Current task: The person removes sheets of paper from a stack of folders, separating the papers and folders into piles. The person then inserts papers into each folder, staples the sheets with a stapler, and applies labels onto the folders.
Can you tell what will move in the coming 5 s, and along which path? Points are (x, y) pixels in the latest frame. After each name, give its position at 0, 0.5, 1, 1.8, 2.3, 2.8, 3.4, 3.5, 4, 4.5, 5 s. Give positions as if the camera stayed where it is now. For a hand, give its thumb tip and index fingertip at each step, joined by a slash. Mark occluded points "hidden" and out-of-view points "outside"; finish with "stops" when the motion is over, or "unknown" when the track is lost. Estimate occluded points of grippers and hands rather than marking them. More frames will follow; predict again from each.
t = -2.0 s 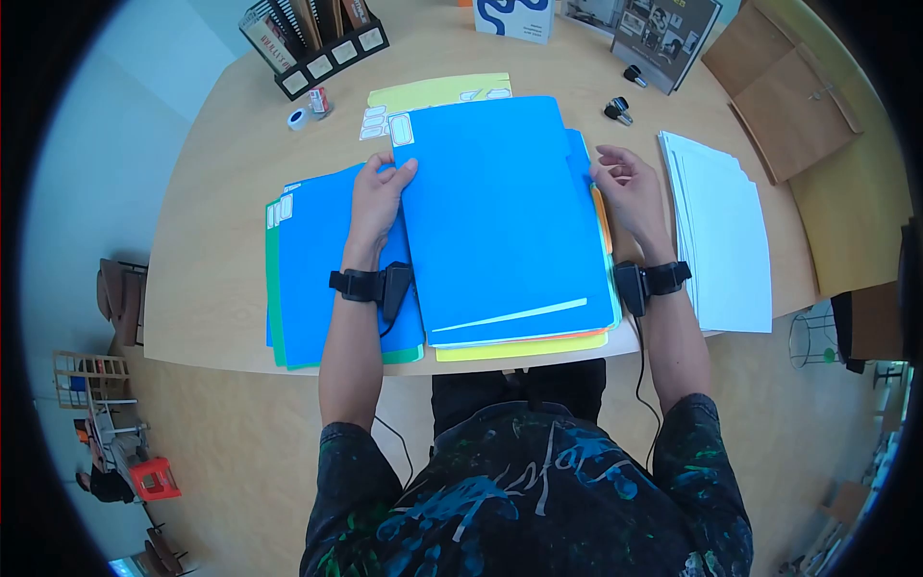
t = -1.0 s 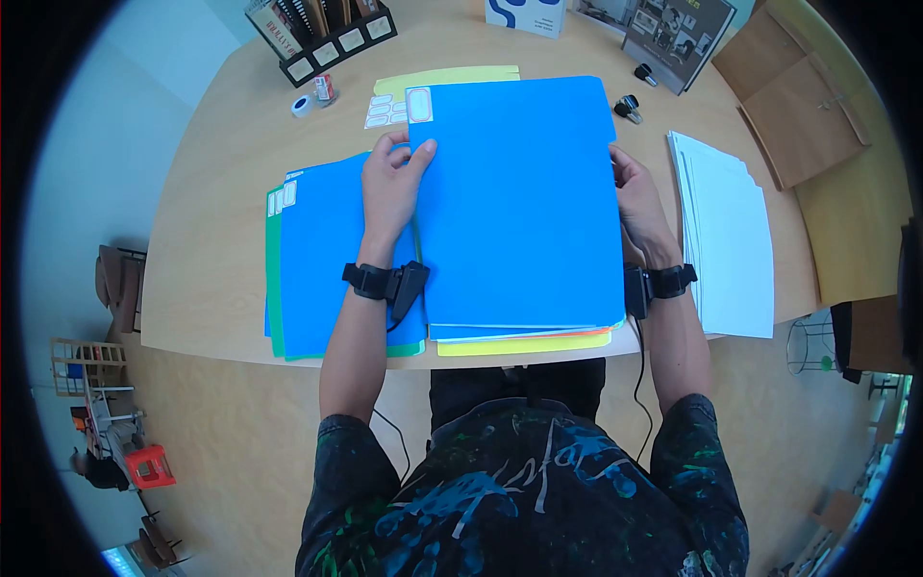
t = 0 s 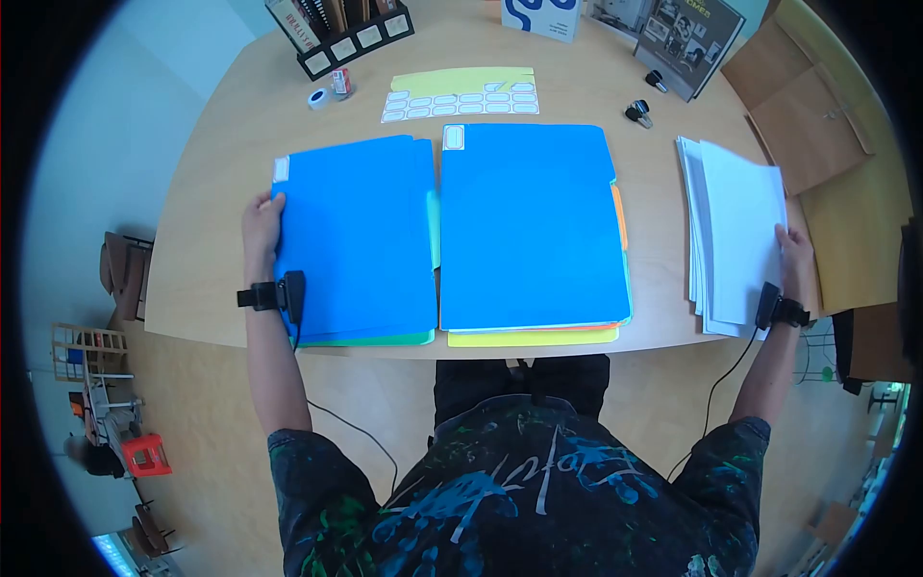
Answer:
blue folder with white label: (531, 225) (531, 225) (519, 201) (528, 195) (539, 203) stops
left hand: (280, 190)/(275, 188) (453, 162)/(424, 150) (444, 133)/(436, 127) (448, 132)/(437, 126) (461, 126)/(454, 122) (453, 125)/(448, 123) stops
right hand: (779, 223)/(777, 223) (680, 164)/(687, 148) (607, 161)/(607, 147) (613, 157)/(604, 148) (592, 180)/(602, 150) (598, 169)/(602, 156) (602, 169)/(604, 157) (600, 173)/(602, 162) (599, 174)/(597, 162) (605, 174)/(600, 161) (606, 170)/(601, 155)

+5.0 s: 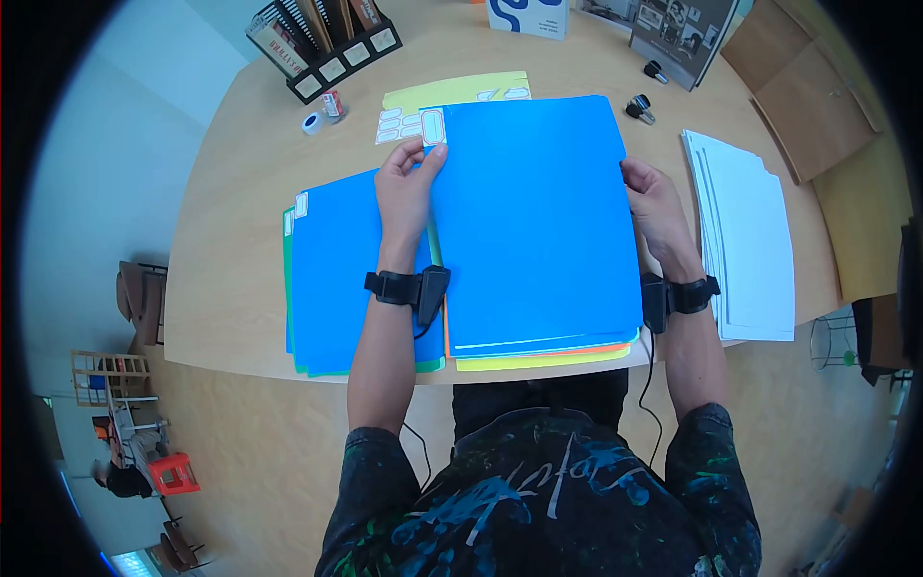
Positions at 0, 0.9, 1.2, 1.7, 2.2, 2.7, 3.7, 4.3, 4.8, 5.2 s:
blue folder with white label: (537, 218) (534, 215) (537, 214) (397, 202) (371, 263) (361, 276) (361, 276) (361, 276) hidden hidden
blue folder with white label: (567, 331) (567, 331) (567, 331) (567, 331) (567, 331) (532, 247) (529, 232) (398, 186) (373, 263) (358, 270)
green folder with white label: hidden hidden hidden hidden hidden hidden hidden (563, 263) (563, 263) (535, 248)
white sheet of paper: hidden hidden hidden (736, 177) (747, 237) (747, 243) (747, 243) hidden hidden hidden
white sheet of paper: hidden hidden hidden hidden hidden hidden hidden (739, 166) (749, 243) (748, 249)
left hand: (442, 146)/(435, 139) (444, 150)/(437, 143) (440, 140)/(439, 140) (236, 152)/(248, 141) (298, 217)/(282, 215) (458, 197)/(432, 183) (445, 169)/(437, 159) (255, 174)/(262, 159) (304, 218)/(288, 210) (465, 192)/(438, 176)
right hand: (606, 179)/(601, 163) (614, 172)/(596, 187) (602, 180)/(598, 180) (799, 177)/(785, 172) (784, 223)/(802, 221) (603, 174)/(606, 158) (582, 195)/(592, 158) (797, 172)/(793, 156) (784, 233)/(802, 224) (617, 171)/(612, 156)

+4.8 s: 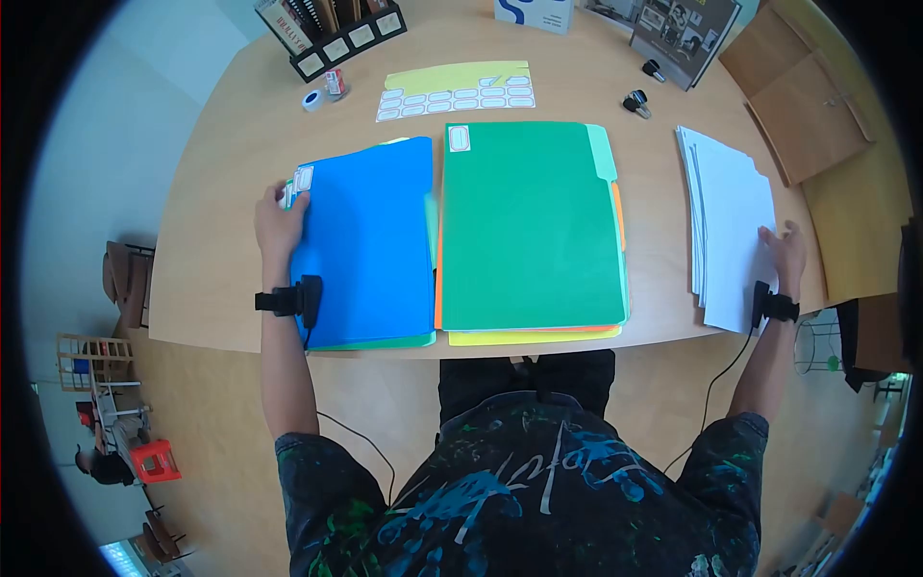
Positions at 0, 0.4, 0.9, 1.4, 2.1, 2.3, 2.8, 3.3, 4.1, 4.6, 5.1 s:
green folder with white label: (531, 225) (530, 224) (519, 220) (532, 225) (438, 153) (353, 220) (355, 243) stops
orange folder with white label: hidden hidden hidden hidden (527, 226) (527, 226) (527, 226) (522, 220) (518, 191) (511, 189) (440, 136)
white sheet of paper: hidden hidden hidden hidden (655, 139) (731, 206) (730, 233) (730, 233) (730, 233) (730, 233) hidden
white sheet of paper: hidden hidden hidden hidden hidden hidden hidden hidden hidden (595, 188) (682, 144)
left hand: (301, 190)/(285, 182) (465, 170)/(437, 154) (438, 136)/(433, 134) (456, 139)/(458, 146) (299, 116)/(314, 119) (262, 167)/(272, 172) (367, 162)/(357, 160) (456, 162)/(436, 157) (429, 130)/(429, 136) (424, 129)/(429, 133) (294, 85)/(313, 92)
right hand: (772, 229)/(789, 222) (613, 156)/(609, 143) (613, 152)/(600, 147) (581, 178)/(573, 173) (720, 144)/(710, 136) (773, 176)/(769, 178) (726, 169)/(739, 155) (597, 153)/(596, 153) (603, 137)/(578, 149) (580, 154)/(581, 167) (760, 135)/(743, 129)

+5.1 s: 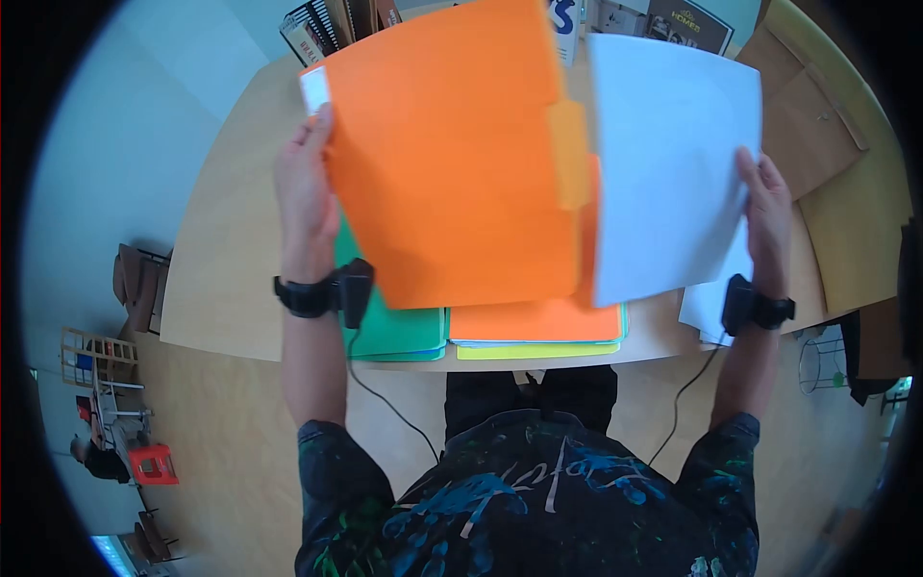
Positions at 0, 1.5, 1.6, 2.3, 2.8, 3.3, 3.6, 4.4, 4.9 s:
orange folder with white label: (454, 162) (368, 258) (368, 258) (368, 258) (368, 258) (368, 258) hidden hidden hidden
orange folder with white label: (534, 320) (518, 222) (519, 219) (529, 222) (531, 221) (369, 217) (377, 259) (365, 259) (365, 259)
green folder with white label: hidden (546, 328) (546, 328) (546, 328) (546, 328) (546, 328) (546, 328) (528, 245) (528, 232)
white sheet of paper: (672, 166) (728, 251) (728, 251) (728, 251) (728, 251) hidden hidden hidden hidden
white sheet of paper: hidden hidden hidden hidden hidden (698, 198) (725, 244) stops
left hand: (325, 109)/(341, 117) (441, 166)/(440, 170) (439, 163)/(440, 167) (463, 163)/(465, 163) (460, 152)/(463, 161) (287, 169)/(296, 173) (313, 215)/(303, 216) (462, 170)/(459, 163) (465, 163)/(462, 158)
right hand: (745, 152)/(731, 149) (597, 188)/(596, 177) (599, 181)/(597, 170) (588, 189)/(579, 192) (594, 187)/(586, 195) (751, 180)/(743, 186) (758, 229)/(768, 231) (604, 172)/(600, 170) (607, 168)/(605, 161)

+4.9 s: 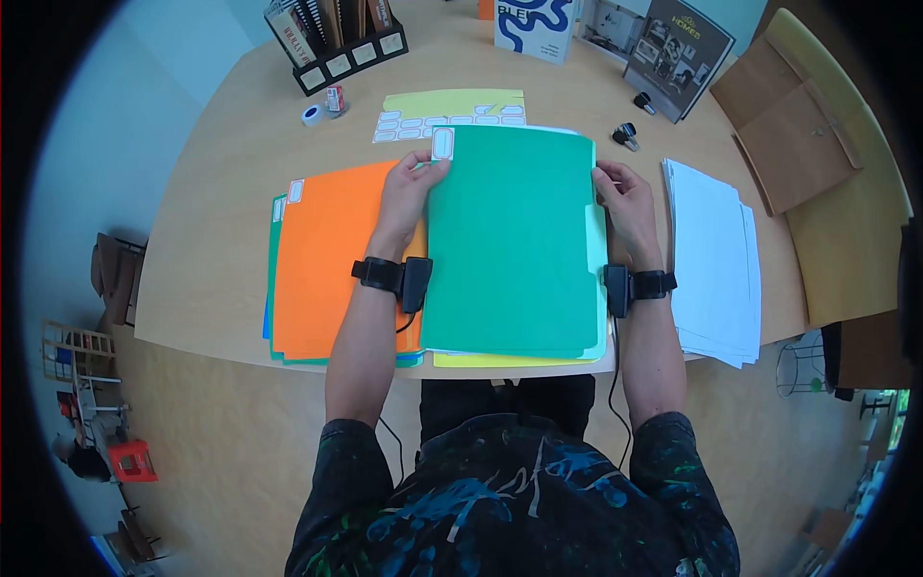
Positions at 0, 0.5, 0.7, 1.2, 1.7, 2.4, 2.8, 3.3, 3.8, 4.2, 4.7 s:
green folder with white label: (512, 241) (512, 231) (516, 225) (517, 221) (516, 220) (511, 221) (506, 221) stops
white sheet of paper: hidden hidden hidden hidden hidden hidden hidden hidden hidden (539, 102) (505, 106)
left hand: (448, 162)/(445, 156) (437, 156)/(438, 149) (435, 155)/(438, 148) (432, 153)/(433, 145) (433, 149)/(434, 148) (430, 144)/(437, 142) (429, 148)/(435, 146) (419, 146)/(432, 144) (419, 151)/(438, 150) (424, 149)/(434, 150) (417, 146)/(425, 147)
right hand: (596, 174)/(593, 166) (586, 178)/(582, 172) (591, 179)/(593, 172) (596, 165)/(577, 166) (579, 178)/(585, 157) (561, 198)/(559, 181) (562, 193)/(572, 158) (570, 183)/(574, 160) (577, 185)/(570, 175) (590, 184)/(566, 189) (578, 187)/(567, 193)

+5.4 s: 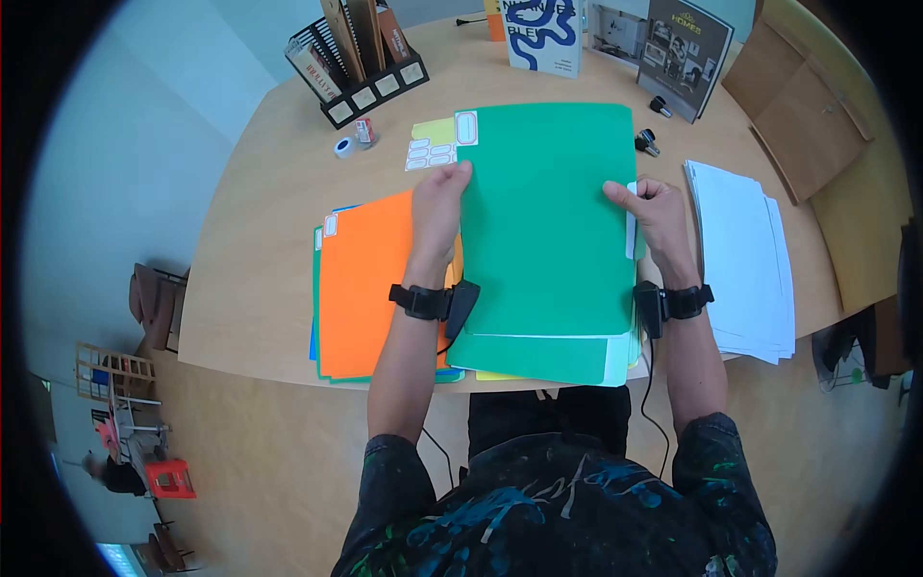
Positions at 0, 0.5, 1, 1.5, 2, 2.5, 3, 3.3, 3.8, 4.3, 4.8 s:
green folder with white label: (548, 219) (364, 217) (376, 283) (375, 280) (375, 280) (375, 280) (375, 280) (375, 280) (375, 280) hidden hidden
green folder with white label: (537, 358) (537, 358) (537, 358) (550, 273) (545, 250) (548, 237) (552, 247) (551, 247) (382, 220) (393, 281) (374, 284)
white sheet of paper: (630, 224) (739, 227) (738, 259) (743, 258) (743, 258) (743, 258) (743, 258) (743, 258) hidden hidden hidden
white sheet of paper: hidden hidden hidden hidden hidden hidden hidden (627, 322) (727, 207) (743, 261) (745, 265)
left hand: (465, 161)/(471, 168) (272, 190)/(286, 188) (328, 229)/(315, 224) (493, 220)/(463, 204) (465, 189)/(461, 192) (464, 183)/(468, 184) (476, 185)/(484, 188) (472, 177)/(479, 184) (273, 177)/(287, 173) (323, 225)/(306, 228) (480, 196)/(465, 191)
right hand: (609, 190)/(625, 204) (776, 183)/(773, 182) (770, 230)/(792, 225) (611, 204)/(618, 201) (615, 202)/(614, 189) (614, 189)/(604, 193) (600, 205)/(596, 199) (602, 200)/(598, 195) (784, 179)/(776, 176) (780, 241)/(796, 242) (601, 203)/(607, 185)

